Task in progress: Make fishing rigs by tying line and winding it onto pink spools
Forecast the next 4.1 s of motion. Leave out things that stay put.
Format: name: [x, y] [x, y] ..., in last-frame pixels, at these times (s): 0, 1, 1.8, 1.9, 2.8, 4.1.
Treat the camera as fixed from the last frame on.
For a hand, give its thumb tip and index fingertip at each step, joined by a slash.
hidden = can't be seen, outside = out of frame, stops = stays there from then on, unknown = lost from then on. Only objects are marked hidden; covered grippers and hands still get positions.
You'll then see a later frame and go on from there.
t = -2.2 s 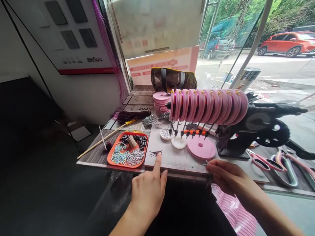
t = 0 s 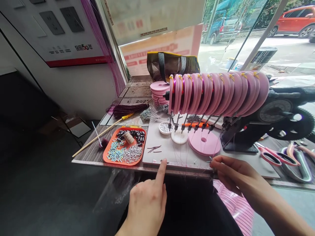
fishing line with beads and fittings: [213, 170] [213, 170] [213, 170] [212, 169] [213, 171] [219, 177]
left hand: [157, 186]/[163, 163] [162, 190]/[166, 162] [157, 188]/[165, 163] [157, 189]/[165, 163] [172, 154]/[173, 157] [201, 180]/[197, 164]

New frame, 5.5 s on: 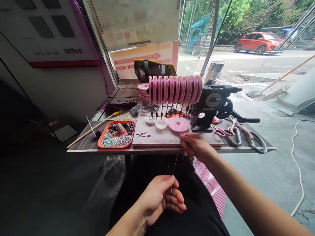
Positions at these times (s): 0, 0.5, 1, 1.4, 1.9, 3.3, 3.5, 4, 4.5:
left hand: [176, 174]/[177, 187] [169, 174]/[177, 185] [172, 175]/[180, 185] [172, 174]/[181, 186] [171, 175]/[179, 184] [172, 182]/[183, 185] [172, 178]/[183, 184] [174, 180]/[179, 189] [176, 188]/[183, 184]

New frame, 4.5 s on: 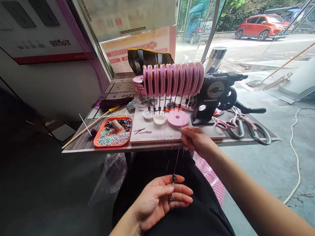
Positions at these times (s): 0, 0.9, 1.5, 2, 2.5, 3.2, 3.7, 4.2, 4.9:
pink foam spool: [178, 118] [178, 118] [174, 136] [228, 163] [229, 131] [155, 120] [132, 123] [129, 130] [134, 137]
fishing line with beads and fittings: [173, 182] [182, 149] [181, 157] [206, 179] [195, 157] [155, 169] [137, 183] [130, 179] hidden
left hand: [176, 186]/[183, 181] [183, 143]/[185, 148] [185, 153]/[184, 161] [215, 179]/[211, 189] [198, 157]/[197, 168] [145, 134]/[148, 130] [123, 139]/[131, 142] [116, 145]/[126, 148] [127, 144]/[130, 152]
right hand: [179, 130]/[184, 134] [181, 142]/[181, 147] [182, 142]/[182, 157] [222, 172]/[219, 165] [226, 143]/[214, 135] [175, 172]/[169, 174] [200, 147]/[200, 152] [180, 130]/[183, 140] [187, 149]/[185, 150]

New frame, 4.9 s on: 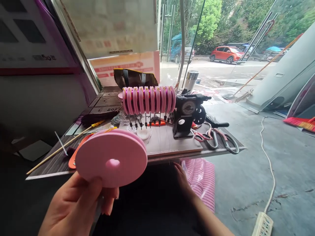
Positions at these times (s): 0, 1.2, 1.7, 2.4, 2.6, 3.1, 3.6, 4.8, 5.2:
pink foam spool: [112, 159] [110, 156] [93, 168] [149, 144] [156, 143] [140, 160] [146, 143] [212, 97] [195, 126]
fishing line with beads and fittings: hidden hidden [105, 208] [126, 188] [135, 184] [137, 186] [139, 189] [176, 186] [174, 183]
left hand: [101, 171]/[106, 177] [102, 168]/[105, 178] [84, 182]/[92, 188] [122, 175]/[134, 182] [133, 178]/[138, 186] [136, 181]/[144, 182] [142, 187]/[149, 190] [182, 169]/[181, 179] [177, 182]/[175, 192]
right hand: [174, 162]/[173, 164] [182, 167]/[181, 171] [155, 141]/[153, 142] [145, 137]/[146, 132] [154, 135]/[155, 133] [139, 168]/[131, 171] [148, 148]/[144, 170] [217, 97]/[215, 116] [197, 137]/[191, 144]

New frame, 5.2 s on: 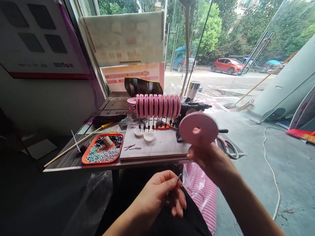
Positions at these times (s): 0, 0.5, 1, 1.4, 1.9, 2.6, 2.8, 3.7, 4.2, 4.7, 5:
pink foam spool: [198, 129] [167, 175] [170, 173] [170, 169] [173, 161] [163, 142] stops
fishing line with beads and fittings: [179, 178] [175, 179] [171, 181] [168, 182] [165, 183] [159, 177] [161, 180] [158, 184] [161, 183] [163, 182] [160, 186]
left hand: [181, 176]/[180, 187] [169, 175]/[177, 195] [171, 177]/[172, 189] [170, 179]/[171, 186] [167, 182]/[165, 191] [160, 178]/[161, 183] [162, 180]/[163, 187] [163, 182]/[160, 190] [164, 184]/[163, 192] stops
right hand: [200, 138]/[194, 145] [172, 182]/[171, 164] [170, 178]/[170, 166] [170, 176]/[169, 165] [176, 167]/[169, 171] [177, 171]/[177, 166] [162, 179]/[160, 181] [159, 182]/[159, 185] [161, 179]/[160, 185] [162, 179]/[160, 181] [161, 184]/[160, 187]

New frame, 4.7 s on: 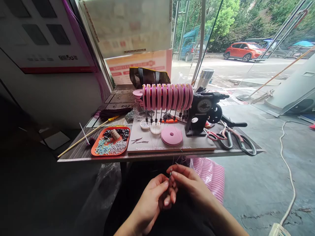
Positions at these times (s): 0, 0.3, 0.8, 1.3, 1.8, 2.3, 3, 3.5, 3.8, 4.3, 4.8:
fishing line with beads and fittings: [171, 176] [169, 180] [171, 183] [171, 179] [170, 178] [171, 178] [177, 168] [178, 160] [174, 164] [168, 167] [158, 182]
left hand: [172, 180]/[172, 186] [171, 180]/[170, 186] [172, 183]/[170, 187] [171, 179]/[172, 185] [170, 179]/[168, 185] [171, 180]/[170, 184] [182, 161]/[180, 162] [180, 157]/[177, 163] [178, 162]/[177, 169] [172, 166]/[172, 175] [163, 180]/[159, 191]
right hand: [171, 173]/[168, 175] [169, 178]/[168, 181] [171, 180]/[170, 183] [172, 176]/[169, 177] [175, 168]/[171, 170] [175, 166]/[173, 171] [168, 181]/[169, 189] [178, 163]/[175, 168] [170, 151]/[170, 155] [171, 146]/[171, 149] [173, 140]/[174, 144]

